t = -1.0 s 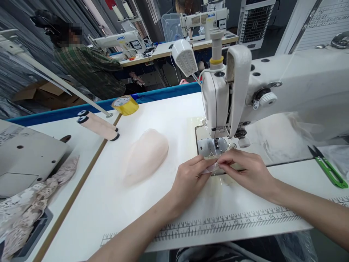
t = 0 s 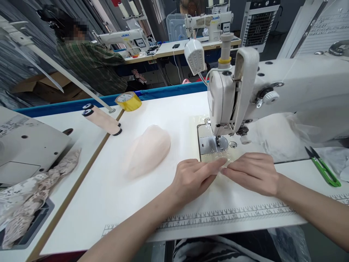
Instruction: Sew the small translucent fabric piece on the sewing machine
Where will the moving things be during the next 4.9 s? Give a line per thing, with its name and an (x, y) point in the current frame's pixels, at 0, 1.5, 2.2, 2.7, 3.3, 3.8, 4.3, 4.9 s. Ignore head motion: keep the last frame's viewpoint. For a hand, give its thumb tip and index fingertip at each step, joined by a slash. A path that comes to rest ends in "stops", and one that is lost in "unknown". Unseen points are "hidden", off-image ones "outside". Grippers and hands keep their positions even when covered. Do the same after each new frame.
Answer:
translucent mesh fabric piece: (220, 170) (220, 156) (220, 154) stops
left hand: (214, 167)/(223, 163) (218, 167)/(223, 159) (221, 163)/(223, 151) (221, 163)/(222, 151) (221, 162)/(222, 150) (219, 162)/(220, 155) (204, 158)/(213, 161) (221, 151)/(220, 157)
right hand: (230, 172)/(222, 178) (227, 150)/(220, 150) (232, 152)/(223, 146) (233, 152)/(224, 146) (233, 151)/(224, 145) (232, 153)/(223, 152) (228, 153)/(223, 154) (229, 148)/(226, 149)

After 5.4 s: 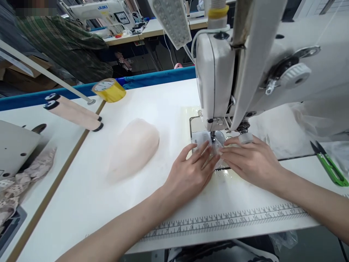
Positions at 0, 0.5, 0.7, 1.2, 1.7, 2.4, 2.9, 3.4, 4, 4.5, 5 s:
left hand: (211, 166)/(221, 157) (211, 158)/(218, 149) (210, 154)/(218, 145) (209, 158)/(216, 151) (210, 156)/(216, 149) (210, 155)/(215, 147) (204, 153)/(204, 150) (198, 150)/(212, 145) (201, 156)/(215, 149) (201, 156)/(215, 149) (205, 156)/(215, 149)
right hand: (230, 152)/(223, 158) (227, 147)/(221, 150) (226, 145)/(220, 146) (221, 152)/(219, 146) (220, 150)/(218, 141) (219, 150)/(218, 138) (228, 155)/(217, 157) (217, 160)/(216, 157) (224, 149)/(219, 140) (222, 149)/(220, 146) (226, 153)/(221, 149)

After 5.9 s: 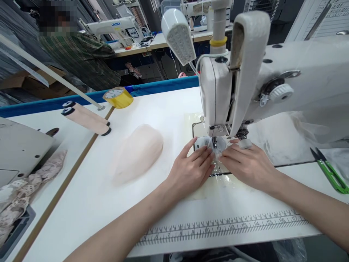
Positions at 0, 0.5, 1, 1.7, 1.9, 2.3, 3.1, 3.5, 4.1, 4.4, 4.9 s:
translucent mesh fabric piece: (215, 150) (216, 149) (215, 150) (215, 148) (215, 148) (225, 183) (215, 172) (212, 172) (221, 181) (220, 179) (221, 184)
left hand: (214, 165)/(217, 157) (214, 163)/(216, 153) (216, 163)/(216, 151) (213, 156)/(212, 140) (212, 155)/(210, 140) (219, 180)/(226, 174) (211, 170)/(212, 171) (207, 165)/(205, 170) (215, 205)/(228, 204) (212, 214)/(228, 212) (224, 181)/(219, 170)
right hand: (230, 156)/(226, 162) (231, 153)/(224, 158) (223, 159)/(223, 160) (222, 156)/(218, 149) (223, 156)/(219, 147) (234, 184)/(231, 182) (232, 175)/(230, 169) (229, 167)/(223, 166) (227, 165)/(222, 159) (229, 163)/(223, 157) (230, 166)/(222, 160)

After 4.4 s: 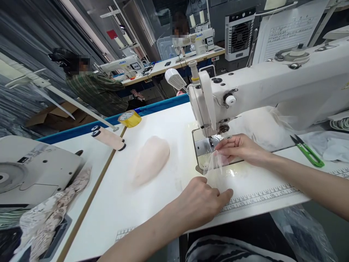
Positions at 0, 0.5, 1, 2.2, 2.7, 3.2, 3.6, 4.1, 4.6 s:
translucent mesh fabric piece: (216, 167) (214, 168) (210, 166) (202, 165) (205, 167) (201, 168) (202, 167) (204, 168) (205, 170)
left hand: (214, 197)/(227, 194) (216, 164)/(212, 158) (214, 159)/(209, 161) (204, 150)/(205, 151) (204, 154)/(209, 159) (199, 150)/(208, 151) (196, 148)/(204, 152) (199, 146)/(209, 148) (201, 147)/(211, 147)
right hand: (219, 152)/(215, 150) (219, 153)/(215, 151) (218, 160)/(213, 151) (212, 174)/(213, 160) (213, 178)/(215, 171) (213, 182)/(213, 176) (214, 182)/(210, 171) (214, 185)/(213, 176) (216, 191)/(212, 179)

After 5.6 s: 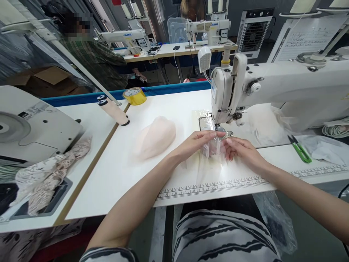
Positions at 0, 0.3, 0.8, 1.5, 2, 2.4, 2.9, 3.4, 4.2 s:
translucent mesh fabric piece: (212, 149) (214, 149) (214, 151) (213, 152) (214, 154) (213, 151) (211, 149) (211, 148) (157, 142)
left hand: (217, 133)/(226, 134) (217, 134)/(225, 135) (219, 149)/(219, 147) (219, 156)/(218, 154) (218, 159)/(218, 157) (211, 147)/(212, 147) (207, 152)/(208, 150) (208, 153)/(209, 150) (128, 123)/(135, 129)
right hand: (226, 140)/(221, 148) (220, 140)/(222, 149) (221, 139)/(221, 145) (221, 138)/(222, 145) (221, 139)/(222, 147) (222, 154)/(224, 157) (220, 161)/(223, 162) (217, 155)/(213, 155) (163, 134)/(169, 131)

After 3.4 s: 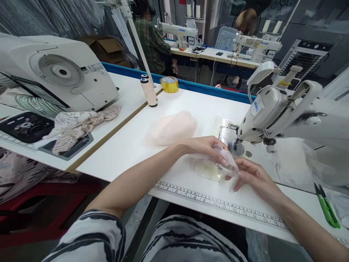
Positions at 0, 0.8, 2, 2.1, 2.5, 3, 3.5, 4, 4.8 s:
translucent mesh fabric piece: (226, 162) (178, 134) (175, 128) stops
translucent mesh fabric piece: hidden hidden hidden hidden (291, 166) (279, 162) (296, 171) (247, 178) (244, 164)
left hand: (227, 167)/(228, 163) (165, 108)/(167, 115) (178, 122)/(187, 110) (180, 131)/(192, 119) (243, 168)/(254, 166) (283, 149)/(279, 155) (286, 170)/(277, 179) (251, 162)/(248, 172) (250, 155)/(241, 164)
right hand: (235, 173)/(229, 170) (193, 131)/(197, 130) (212, 152)/(206, 144) (230, 166)/(222, 163) (298, 160)/(290, 159) (284, 170)/(280, 161) (291, 169)/(285, 165) (248, 199)/(252, 191) (250, 177)/(247, 176)

